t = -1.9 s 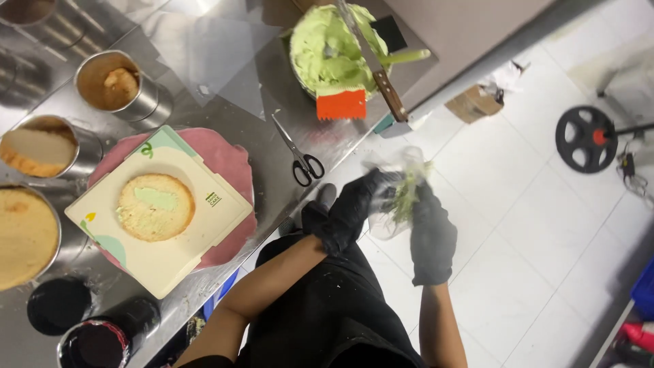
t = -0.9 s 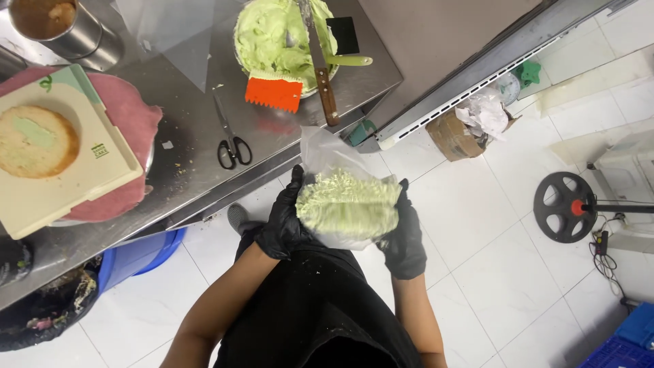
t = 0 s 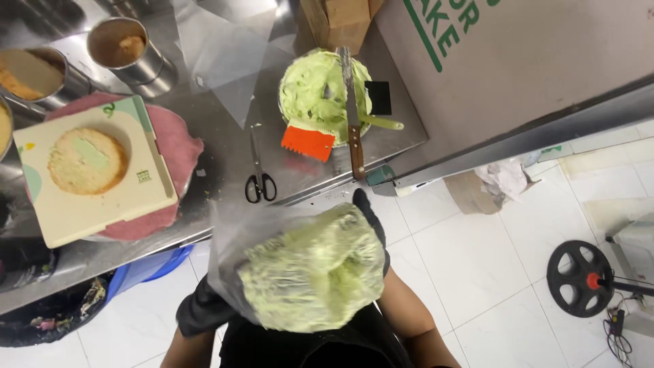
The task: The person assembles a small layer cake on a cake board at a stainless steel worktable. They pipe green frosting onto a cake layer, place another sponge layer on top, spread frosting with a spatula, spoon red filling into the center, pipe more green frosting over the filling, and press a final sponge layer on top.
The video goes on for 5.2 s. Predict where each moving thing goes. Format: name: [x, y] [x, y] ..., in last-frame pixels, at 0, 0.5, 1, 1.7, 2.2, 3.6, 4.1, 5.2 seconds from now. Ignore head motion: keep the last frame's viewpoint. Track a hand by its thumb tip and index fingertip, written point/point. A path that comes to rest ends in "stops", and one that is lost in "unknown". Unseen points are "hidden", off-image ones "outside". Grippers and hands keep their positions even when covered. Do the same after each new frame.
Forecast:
clear piping bag with green frosting: [305, 266] [247, 201] [258, 212] [272, 231] [272, 244] [277, 234] [276, 237] [274, 246]
long metal spatula with wooden handle: [352, 112] [352, 112] [367, 39] outside outside outside outside outside
left hand: [227, 247]/[254, 239] [208, 210]/[231, 198] [224, 219]/[234, 204] [237, 241]/[242, 225] [241, 262]/[242, 246] [249, 247]/[252, 233] [247, 248]/[253, 234] [247, 259]/[251, 245]
right hand: [365, 192]/[336, 209] [371, 146]/[367, 147] [391, 117]/[395, 116] outside outside outside [404, 15]/[393, 16] [389, 32]/[383, 31]

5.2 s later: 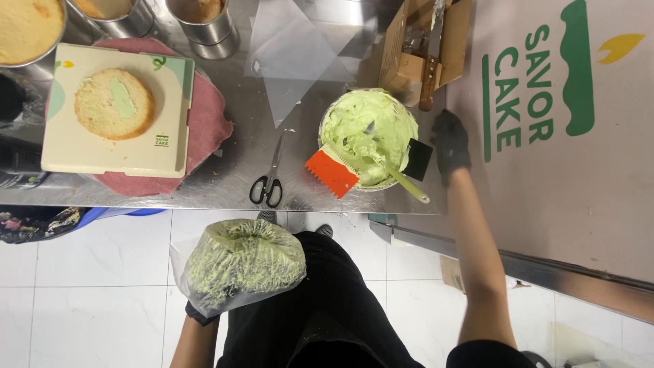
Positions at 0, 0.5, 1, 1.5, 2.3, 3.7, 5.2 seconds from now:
clear piping bag with green frosting: [242, 263] [260, 239] [260, 242] [296, 211] [314, 191] [282, 169] [321, 190]
orange toothed scraper: [332, 172] [332, 172] [444, 161] [421, 144] stops
green silicone spatula: [402, 180] [402, 180] [402, 180] [402, 180] [404, 176] [340, 228] [375, 192]
left hand: [210, 265]/[220, 251] [260, 243]/[251, 226] [266, 244]/[251, 223] [263, 199]/[281, 199] [289, 180]/[307, 181] [272, 170]/[292, 165] [319, 179]/[330, 168]
right hand: [442, 123]/[437, 117] [337, 210]/[329, 219] [461, 160]/[461, 159] [440, 143]/[446, 143] [417, 197]/[417, 179] [391, 278]/[381, 258] [397, 213]/[386, 210]

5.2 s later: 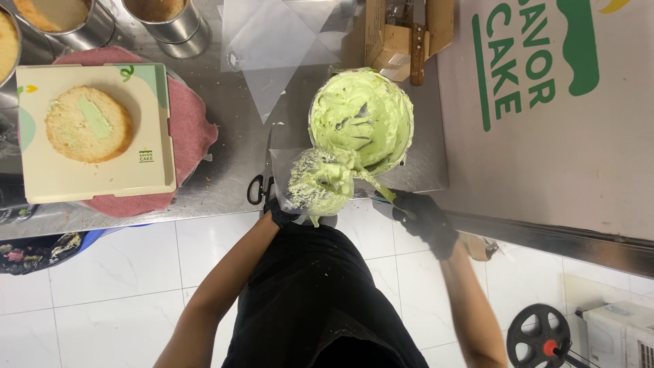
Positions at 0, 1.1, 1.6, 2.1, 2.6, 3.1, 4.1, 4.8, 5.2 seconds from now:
clear piping bag with green frosting: [315, 184] [287, 166] [250, 167] [235, 196] [237, 202] [245, 198] [223, 239] [202, 291] [173, 289]
orange toothed scraper: [413, 125] [413, 125] [413, 125] [421, 126] [428, 127] [405, 126] [397, 113] [383, 129] [383, 129]
black scraper: hidden hidden hidden hidden [432, 147] hidden hidden [413, 126] [413, 126]
green silicone spatula: [370, 181] [357, 207] [379, 165] stops
left hand: [311, 173]/[322, 160] [244, 168]/[263, 160] [233, 175]/[253, 165] [265, 227]/[245, 198] [255, 225]/[238, 201] [267, 225]/[249, 201] [249, 256]/[216, 232] [224, 300]/[179, 302] [148, 340]/[166, 303]
right hand: [395, 200]/[383, 198] [431, 258]/[427, 251] [413, 173]/[407, 152] [388, 157]/[389, 109] [435, 134]/[436, 124] [410, 150]/[410, 137] [372, 145]/[367, 138] [203, 224]/[197, 232] [152, 240]/[151, 243]

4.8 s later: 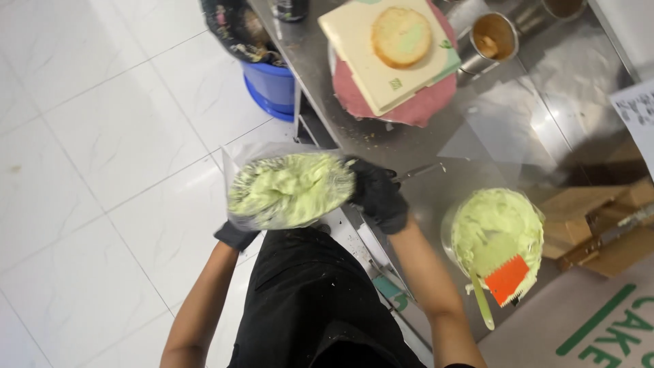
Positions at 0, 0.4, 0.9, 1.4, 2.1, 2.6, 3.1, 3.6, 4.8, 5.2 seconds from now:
clear piping bag with green frosting: [288, 188] [282, 165] [233, 123] [186, 79] [254, 82] [338, 55] [443, 48] [472, 22] [444, 122] [427, 124]
square cream cake board: [391, 48] [391, 48] [391, 48] [391, 48] [391, 48] [391, 48] [391, 48] [391, 48] [383, 88] [386, 91]
small round sponge cake layer: [401, 38] [401, 38] [401, 38] [401, 38] [401, 38] [401, 38] [401, 38] [401, 38] [390, 88] [391, 91]
turntable covered with pink cloth: [393, 63] [393, 63] [393, 63] [393, 63] [393, 63] [393, 63] [393, 63] [393, 63] [375, 90] [376, 86]
left hand: [281, 208]/[267, 173] [236, 167]/[257, 161] [181, 124]/[192, 116] [107, 90]/[129, 53] [220, 68]/[260, 83] [359, 11]/outside [396, 1]/outside [438, 34]/outside [300, 55]/[317, 78] [302, 51]/[321, 80]
right hand: [351, 164]/[341, 162] [320, 131]/[316, 130] [284, 111]/[286, 105] [263, 78]/[257, 78] [270, 36]/[290, 31] [337, 57]/[358, 8] [503, 7]/outside [519, 20]/[494, 29] [493, 140]/[498, 127] [478, 141]/[477, 130]

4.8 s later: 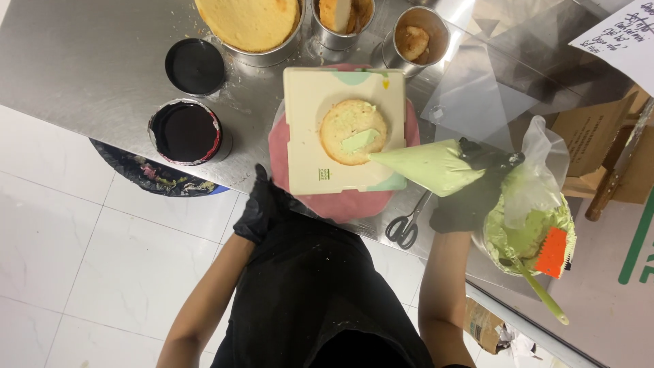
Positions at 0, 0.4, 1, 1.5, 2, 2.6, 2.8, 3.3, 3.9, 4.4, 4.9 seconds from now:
clear piping bag with green frosting: [441, 167] [429, 179] [432, 186] [431, 184] [428, 173] [436, 166] [438, 168] [439, 171] [435, 166] [545, 267] [505, 271]
square cream cake board: [344, 131] [351, 133] [352, 143] [340, 148] [328, 140] [341, 128] [350, 125] [353, 138] [341, 142] [326, 137] [350, 141]
small round sponge cake layer: [354, 132] [358, 136] [356, 143] [345, 145] [338, 137] [349, 130] [354, 129] [354, 136] [348, 139] [338, 132] [361, 137]
turntable covered with pink cloth: [343, 146] [344, 144] [340, 141] [337, 139] [337, 137] [341, 140] [339, 138] [339, 134] [342, 137] [335, 134] [359, 137]
left hand: [260, 173]/[288, 178] [262, 173]/[294, 178] [258, 170]/[293, 177] [253, 173]/[283, 184] [251, 177]/[284, 178] [257, 171]/[293, 178] [227, 152]/[272, 146] [228, 153]/[273, 147] [232, 155]/[274, 152] [247, 157]/[284, 165] [304, 203]/[310, 177]
right hand: [502, 168]/[499, 151] [490, 178]/[481, 165] [502, 185]/[500, 165] [500, 180]/[499, 159] [488, 176]/[501, 160] [500, 160]/[511, 148] [504, 165]/[517, 152] [505, 168]/[514, 153] [499, 162]/[513, 147] [611, 323]/[630, 314] [519, 289]/[521, 278]

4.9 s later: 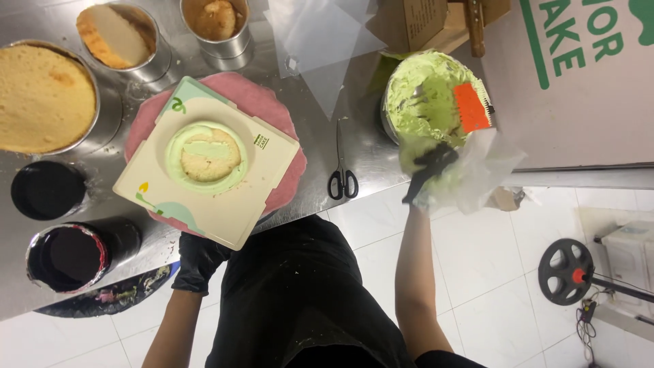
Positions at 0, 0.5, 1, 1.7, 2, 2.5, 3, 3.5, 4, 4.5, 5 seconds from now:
clear piping bag with green frosting: [434, 164] [469, 184] [481, 217] [345, 93] [318, 108] stops
turntable covered with pink cloth: [216, 151] [199, 160] stops
open jar of dark red filling: [75, 256] [75, 256] [75, 256] [75, 256] [73, 244] [95, 230] [86, 255] [128, 228] [170, 207] [164, 204] [145, 210]
left hand: [234, 232]/[222, 206] [236, 232]/[223, 208] [172, 224]/[199, 206] [149, 261]/[127, 263] [108, 263]/[25, 259] [126, 249]/[83, 225] [126, 279]/[39, 242] [146, 289]/[67, 197] [176, 271]/[126, 176] [167, 268]/[127, 174] [160, 283]/[112, 183]
right hand: [457, 168]/[456, 156] [513, 202]/[502, 181] [527, 216]/[510, 212] [333, 68]/[358, 61] [323, 103]/[333, 91] [136, 246]/[114, 191] [129, 255]/[122, 218] [187, 209]/[153, 219] [223, 261]/[209, 223] [207, 230]/[190, 210] [198, 230]/[186, 204]

